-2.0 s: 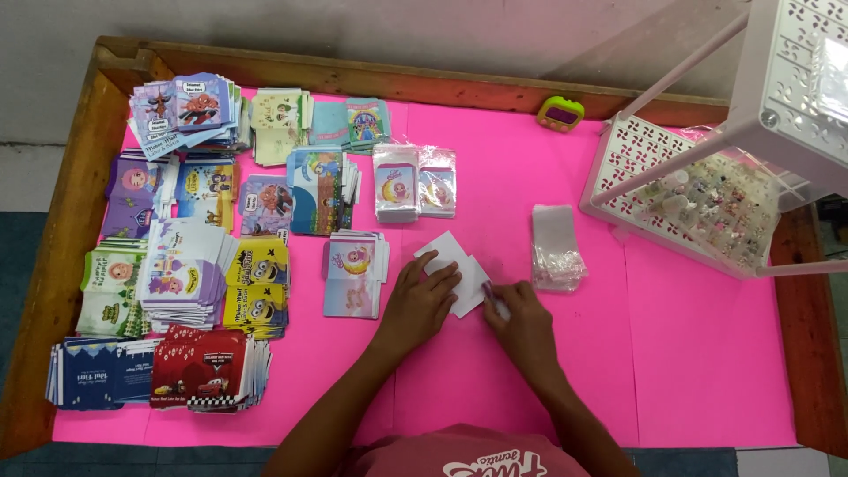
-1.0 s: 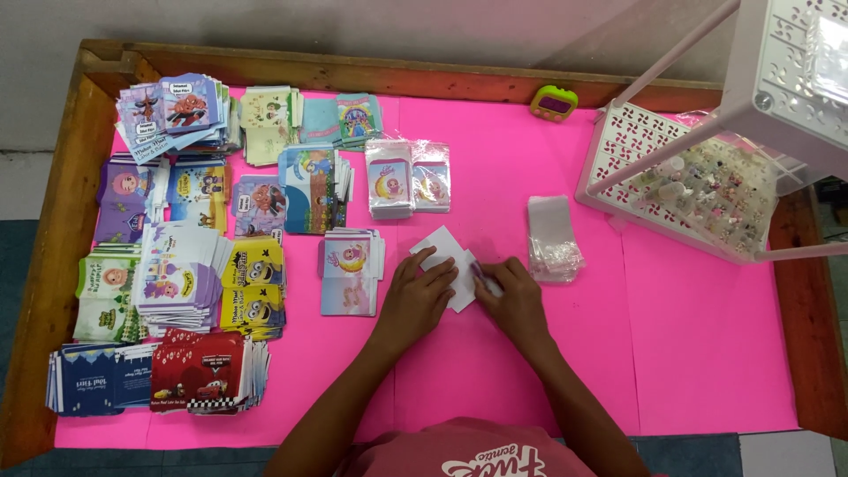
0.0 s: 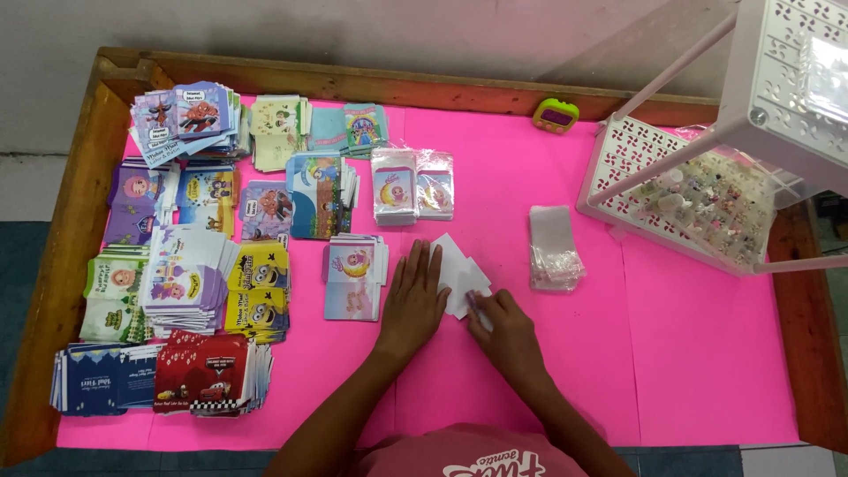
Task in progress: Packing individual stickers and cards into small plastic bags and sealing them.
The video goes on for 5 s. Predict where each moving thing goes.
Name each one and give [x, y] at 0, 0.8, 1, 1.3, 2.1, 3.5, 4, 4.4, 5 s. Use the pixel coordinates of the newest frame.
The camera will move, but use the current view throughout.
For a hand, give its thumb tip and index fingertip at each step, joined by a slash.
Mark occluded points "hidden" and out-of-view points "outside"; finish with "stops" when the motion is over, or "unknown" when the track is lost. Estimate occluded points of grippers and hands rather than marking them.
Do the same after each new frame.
purple glue stick: [477, 309] [489, 286] [479, 274] [480, 275] [492, 306] [487, 304] [493, 303] [488, 288] [490, 304]
left hand: [448, 286]/[440, 250] [449, 287]/[447, 255] [448, 287]/[446, 256] [447, 289]/[454, 261] [448, 288]/[456, 262] [446, 289]/[453, 270] stops
right hand: [471, 313]/[473, 304] [476, 289]/[485, 277] [473, 278]/[478, 268] [472, 276]/[477, 267] [484, 311]/[490, 300] [481, 310]/[484, 299] [478, 308]/[488, 295] [477, 292]/[484, 280] [485, 308]/[488, 297]

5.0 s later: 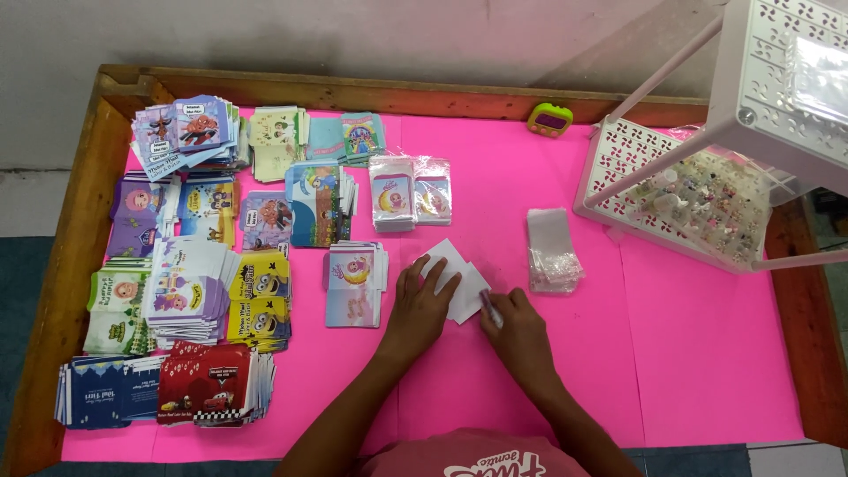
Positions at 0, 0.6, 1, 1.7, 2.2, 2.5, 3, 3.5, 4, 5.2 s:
purple glue stick: [490, 307] [482, 317] [477, 278] [494, 299] [492, 309] [479, 322] [480, 280] [488, 260] [503, 214] [493, 214]
left hand: [443, 297]/[456, 279] [445, 296]/[457, 280] [445, 295]/[457, 279] [445, 296]/[457, 279] [447, 294]/[455, 277] [447, 292]/[446, 269] [447, 292]/[447, 270] [443, 299]/[452, 276] [454, 338]/[453, 289] [440, 317]/[451, 285]
right hand: [485, 312]/[487, 301] [474, 320]/[478, 307] [469, 280]/[474, 271] [485, 304]/[489, 292] [480, 315]/[489, 304] [470, 328]/[475, 316] [474, 282]/[479, 273] [484, 263]/[490, 250] [489, 220]/[503, 208] [457, 318]/[460, 326]

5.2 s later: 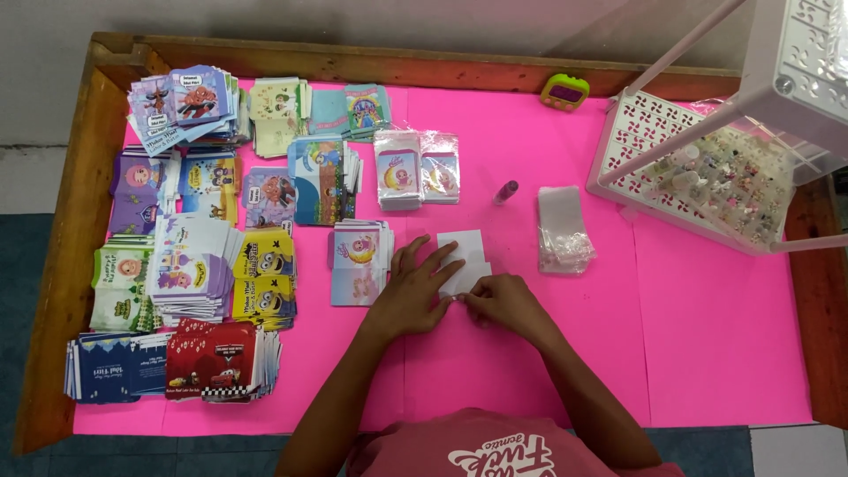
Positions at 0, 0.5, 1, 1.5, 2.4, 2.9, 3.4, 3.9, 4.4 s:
left hand: [449, 298]/[461, 265] [443, 301]/[459, 265] [440, 301]/[459, 263] [438, 304]/[459, 263] [439, 307]/[460, 265] [439, 307]/[461, 259] [456, 292]/[462, 258] [449, 272]/[447, 264] [471, 274]/[472, 252]
right hand: [467, 298]/[469, 307] [456, 301]/[464, 309] [481, 300]/[493, 310] [471, 299]/[478, 309] [491, 299]/[499, 310] [463, 301]/[473, 310] [497, 285]/[506, 279] [483, 275]/[493, 245] [485, 277]/[485, 255]

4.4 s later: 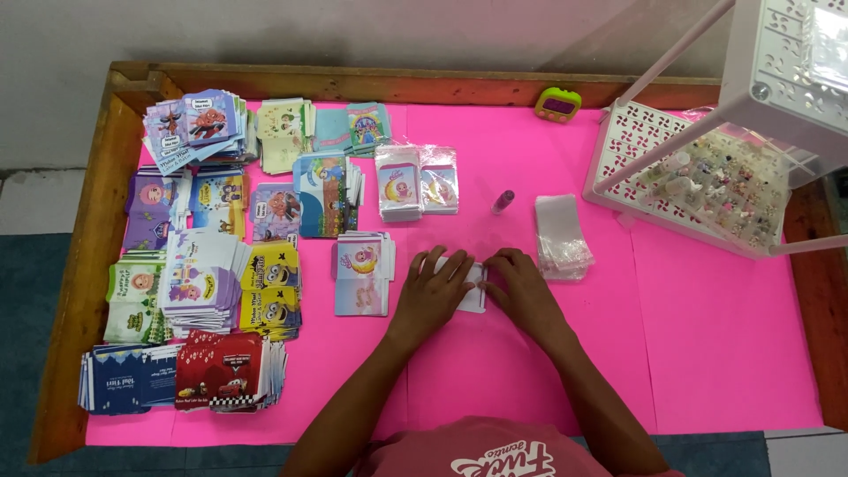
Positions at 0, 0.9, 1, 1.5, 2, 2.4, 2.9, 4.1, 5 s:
moon-print paper envelope with white inside: [458, 284] [455, 283] [455, 283] [453, 282] [454, 282] [454, 283] [456, 281] [462, 312] [471, 305]
left hand: [470, 282]/[470, 260] [467, 288]/[462, 269] [468, 289]/[462, 271] [469, 288]/[464, 270] [468, 287]/[466, 269] [468, 287]/[466, 267] [466, 288]/[463, 267] [458, 278]/[458, 277] [454, 294]/[451, 292]
right hand: [484, 285]/[484, 263] [485, 273]/[486, 268] [480, 260]/[484, 256] [463, 262]/[473, 272] [485, 265]/[493, 274] [477, 262]/[483, 273] [497, 260]/[505, 268] [465, 279]/[465, 266] [483, 263]/[481, 269]

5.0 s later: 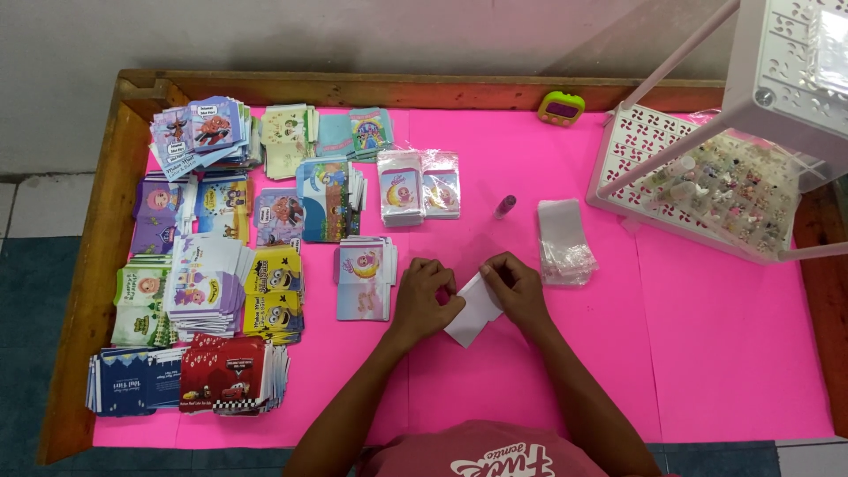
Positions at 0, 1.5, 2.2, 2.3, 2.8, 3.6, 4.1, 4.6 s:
moon-print paper envelope with white inside: [472, 310] [462, 324] [462, 320] [461, 323] [451, 315] [465, 295] [458, 266] [470, 259]
left hand: [455, 298]/[452, 296] [456, 299]/[455, 298] [460, 286]/[459, 284] [463, 284]/[462, 281] [445, 272]/[447, 274] [447, 274]/[452, 274] [434, 272]/[437, 248] [443, 279]/[452, 258]
right hand: [484, 268]/[482, 274] [479, 285]/[476, 288] [475, 282]/[470, 287] [472, 285]/[469, 289] [478, 288]/[482, 294] [483, 271]/[480, 265] [485, 279]/[475, 265] [483, 269]/[484, 262]

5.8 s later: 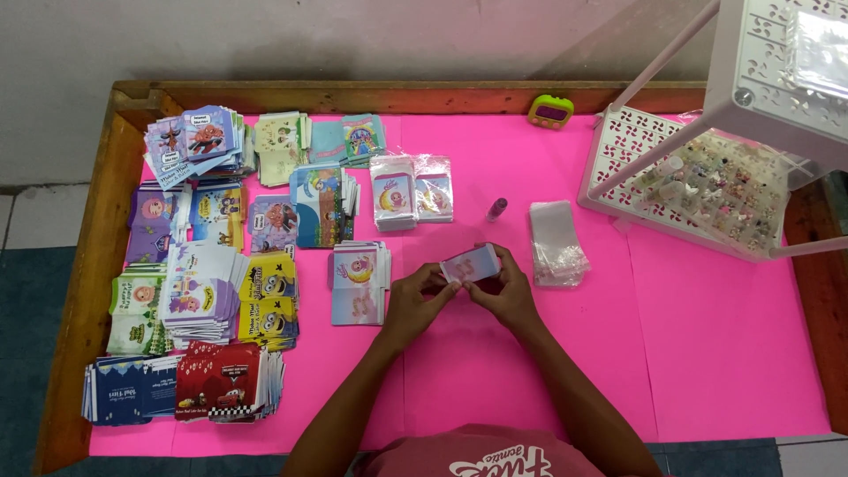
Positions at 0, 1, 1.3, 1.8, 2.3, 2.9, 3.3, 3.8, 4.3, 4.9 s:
moon-print paper envelope with white inside: [470, 265] [465, 299] [463, 296] [466, 302] [427, 274] [465, 261] [466, 263] [445, 258] [471, 286] [473, 285]
small clear plastic bag: hidden hidden hidden hidden hidden hidden hidden hidden [552, 238] [494, 248]
left hand: [456, 283]/[451, 272] [441, 286]/[447, 288] [435, 273]/[447, 266] [452, 280]/[453, 280] [404, 259]/[406, 261] [450, 275]/[444, 269] [458, 281]/[453, 273] [434, 273]/[432, 269] [455, 286]/[446, 270] [462, 290]/[458, 274]
right hand: [463, 289]/[478, 246] [483, 263]/[467, 262] [468, 282]/[464, 274] [462, 285]/[461, 280] [482, 279]/[478, 276] [457, 283]/[467, 268] [468, 279]/[476, 265] [498, 272]/[502, 261] [554, 251]/[560, 244] [505, 263]/[508, 264]

